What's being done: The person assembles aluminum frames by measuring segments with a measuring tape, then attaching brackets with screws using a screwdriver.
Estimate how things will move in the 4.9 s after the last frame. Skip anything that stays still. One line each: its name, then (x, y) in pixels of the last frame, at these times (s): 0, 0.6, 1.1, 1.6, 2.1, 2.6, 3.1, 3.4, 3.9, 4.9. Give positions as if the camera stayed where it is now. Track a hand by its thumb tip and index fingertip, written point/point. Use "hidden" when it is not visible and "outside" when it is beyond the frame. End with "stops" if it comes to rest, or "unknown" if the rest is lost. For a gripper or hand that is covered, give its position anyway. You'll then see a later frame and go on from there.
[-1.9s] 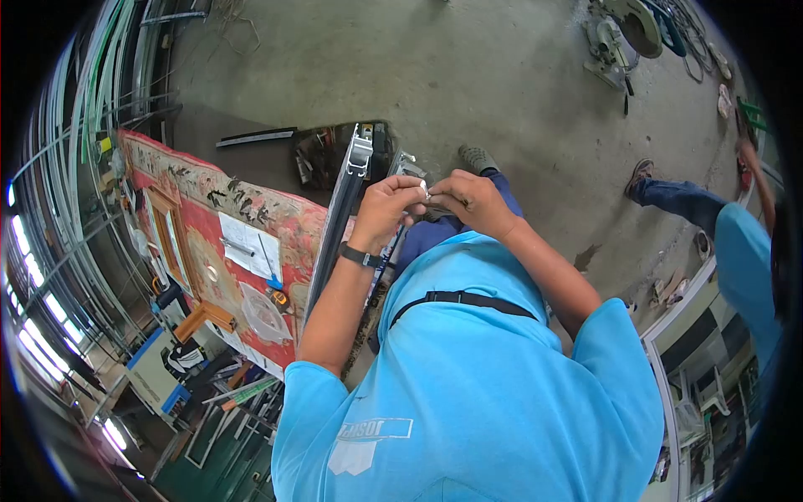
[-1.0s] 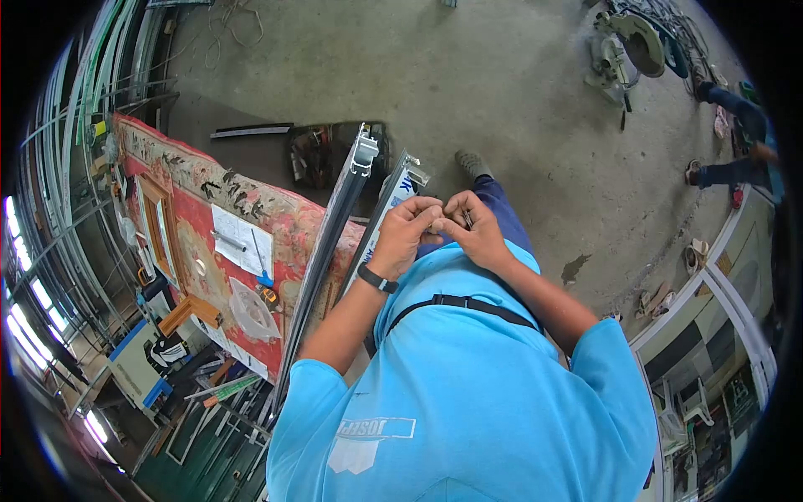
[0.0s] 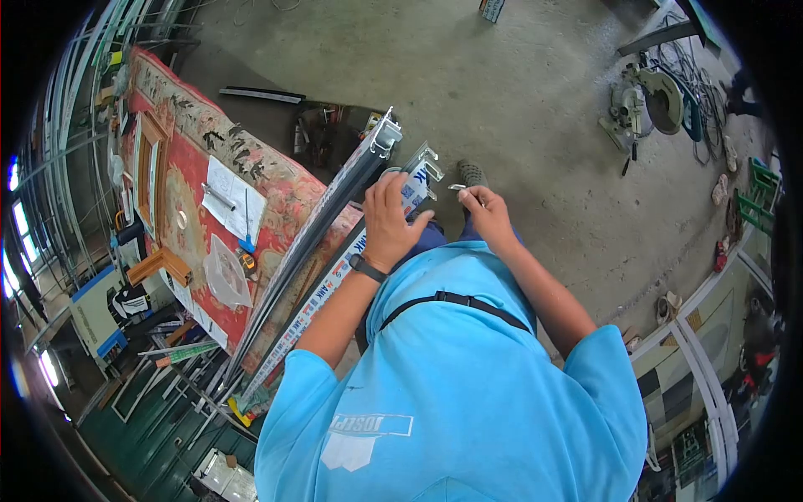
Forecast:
long aluminum profile with printed film: (324, 291) (356, 258) (357, 256) (356, 257) (357, 256) (360, 256) (290, 328) (299, 310) (278, 344) (279, 367)
long aluminum profile with printed film: (299, 251) (299, 251) (299, 251) (299, 251) (299, 251) (299, 251) (299, 251) (299, 251) (299, 251) (257, 318)
small metal corner bracket: (457, 187) (433, 184) (429, 182) (431, 181) (433, 184) (426, 188) (426, 191) (430, 172) hidden hidden
left hand: (425, 211)/(407, 177) (400, 221)/(393, 173) (399, 220)/(393, 174) (399, 223)/(396, 174) (400, 221)/(395, 173) (400, 222)/(394, 174) (402, 220)/(394, 176) (406, 218)/(388, 181) (315, 335)/(307, 326) (231, 367)/(231, 357)
right hand: (461, 194)/(460, 199) (436, 185)/(441, 196) (433, 184)/(440, 188) (434, 184)/(443, 189) (435, 185)/(442, 192) (433, 194)/(438, 190) (442, 190)/(440, 192) (484, 159)/(483, 174) (272, 255)/(270, 247) (276, 348)/(249, 340)

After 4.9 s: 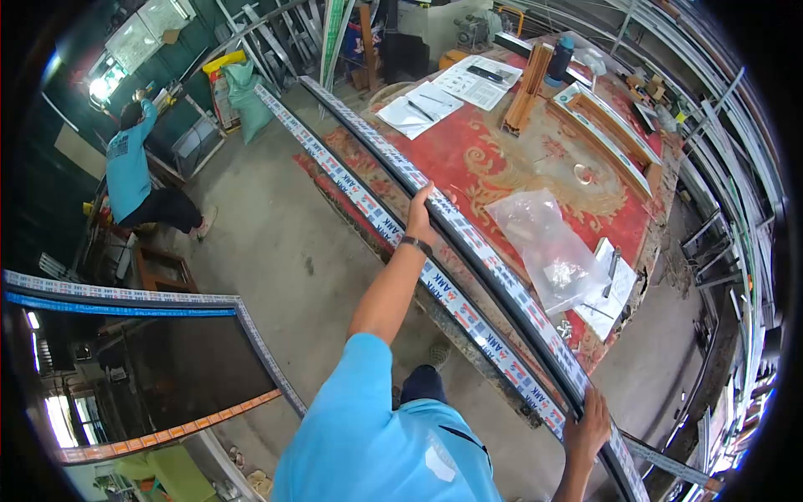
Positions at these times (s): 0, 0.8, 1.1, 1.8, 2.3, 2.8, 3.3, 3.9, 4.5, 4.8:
long aluminum profile with printed film: (395, 235) (395, 235) (395, 235) (395, 235) (395, 235) (490, 350) (503, 437) (394, 422) outside (475, 494)
long aluminum profile with printed film: (445, 220) (534, 345) (606, 419) (508, 279) (545, 325) (576, 425) stops
left hand: (428, 181)/(444, 191) (556, 441)/(574, 410) (514, 497)/(558, 471) (495, 291)/(523, 275) (411, 202)/(431, 191) (423, 213)/(418, 191) (407, 297)/(409, 278) (435, 461)/(448, 428) (460, 501)/outside (456, 430)/(503, 429)
right hand: (574, 414)/(591, 386) (464, 461)/(498, 442) outside/(621, 498) (629, 463)/(627, 451) (565, 359)/(559, 356) (512, 396)/(536, 372) (501, 479)/(526, 468) (460, 468)/(487, 464) outside outside/(626, 499)

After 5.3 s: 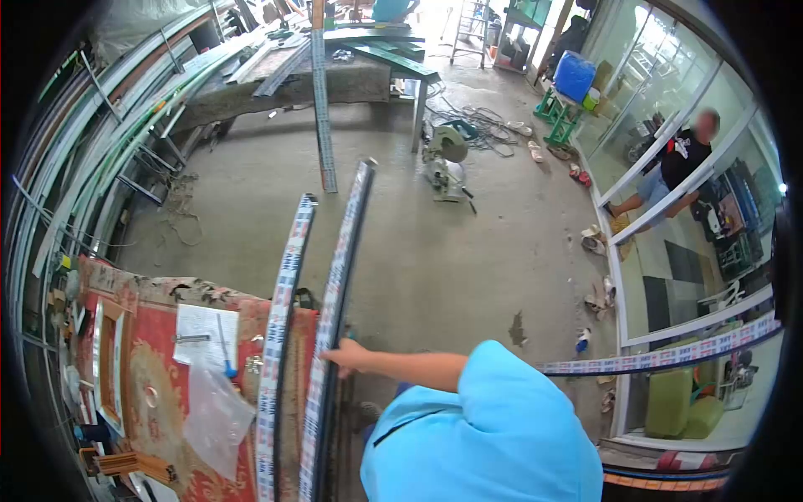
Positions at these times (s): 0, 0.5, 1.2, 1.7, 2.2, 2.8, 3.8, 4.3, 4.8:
long aluminum profile with printed film: (312, 460) (294, 406) (296, 422) (344, 252) stops
long aluminum profile with printed film: (272, 364) (272, 364) (272, 364) (281, 328) (290, 251) (267, 333) (281, 362) (273, 322) (268, 327)

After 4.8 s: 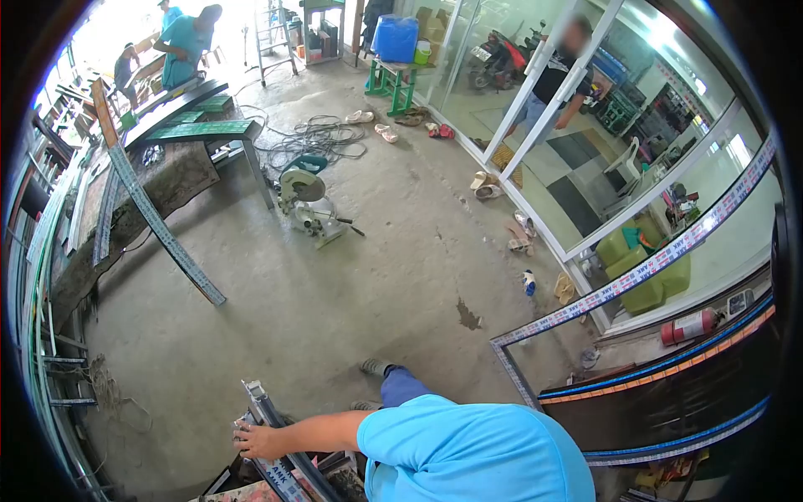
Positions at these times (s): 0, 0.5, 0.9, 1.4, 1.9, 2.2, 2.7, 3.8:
long aluminum profile with printed film: (301, 462) (301, 462) outside (347, 499) stops
long aluminum profile with printed film: (282, 481) (340, 501) (340, 501) (340, 501) (340, 501) (335, 496) outside outside
small metal corner bracket: hidden hidden outside outside (231, 482) (220, 429) (223, 422) (224, 415)
left hand: (311, 489)/(288, 488) outside outside outside (239, 486)/(232, 482) (221, 436)/(215, 430) (224, 425)/(223, 425) (225, 426)/(227, 422)
right hand: (269, 464)/(241, 455) (270, 417)/(259, 386) (257, 410)/(256, 408) (277, 427)/(281, 423) (255, 399)/(247, 384) (235, 403)/(224, 394) (242, 412)/(227, 407) (241, 410)/(228, 408)

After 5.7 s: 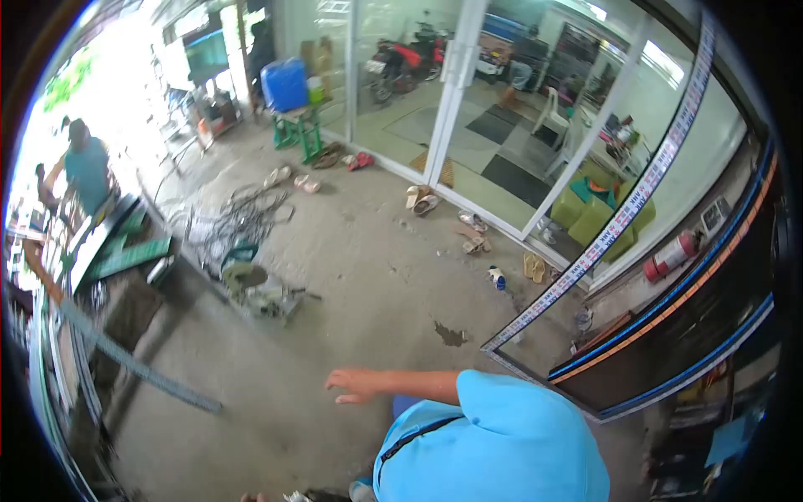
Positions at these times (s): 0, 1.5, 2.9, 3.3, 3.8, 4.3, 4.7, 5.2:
white-framed sliding glass door with latch: (404, 82) (417, 40) (416, 10) stops
white-framed sliding glass door: (533, 119) (533, 119) (524, 62) (522, 60) (519, 57) (517, 55) (515, 54) (513, 50)

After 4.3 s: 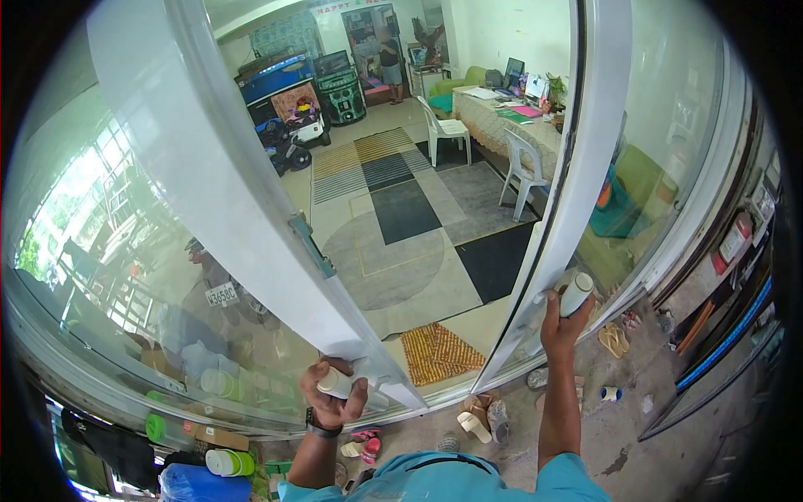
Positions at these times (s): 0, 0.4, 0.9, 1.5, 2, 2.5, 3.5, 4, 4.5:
white-framed sliding glass door with latch: (186, 270) (185, 271) (180, 275) (175, 299) (174, 300) (213, 304) (444, 384) hidden hidden
white-framed sliding glass door: (627, 197) (629, 198) (629, 194) (631, 202) (622, 207) (611, 232) (601, 339) hidden hidden
left hand: (360, 380)/(321, 363) (361, 380)/(321, 363) (354, 382)/(314, 365) (345, 397)/(304, 382) (343, 398)/(302, 382) (357, 392)/(318, 374) (491, 339)/(461, 324) (626, 399)/(625, 389) (711, 474)/(712, 469)
right hand: (552, 293)/(573, 285) (551, 294)/(573, 285) (549, 297)/(573, 289) (547, 310)/(569, 301) (545, 316)/(564, 306) (538, 317)/(558, 308) (597, 430)/(601, 414) outside unknown

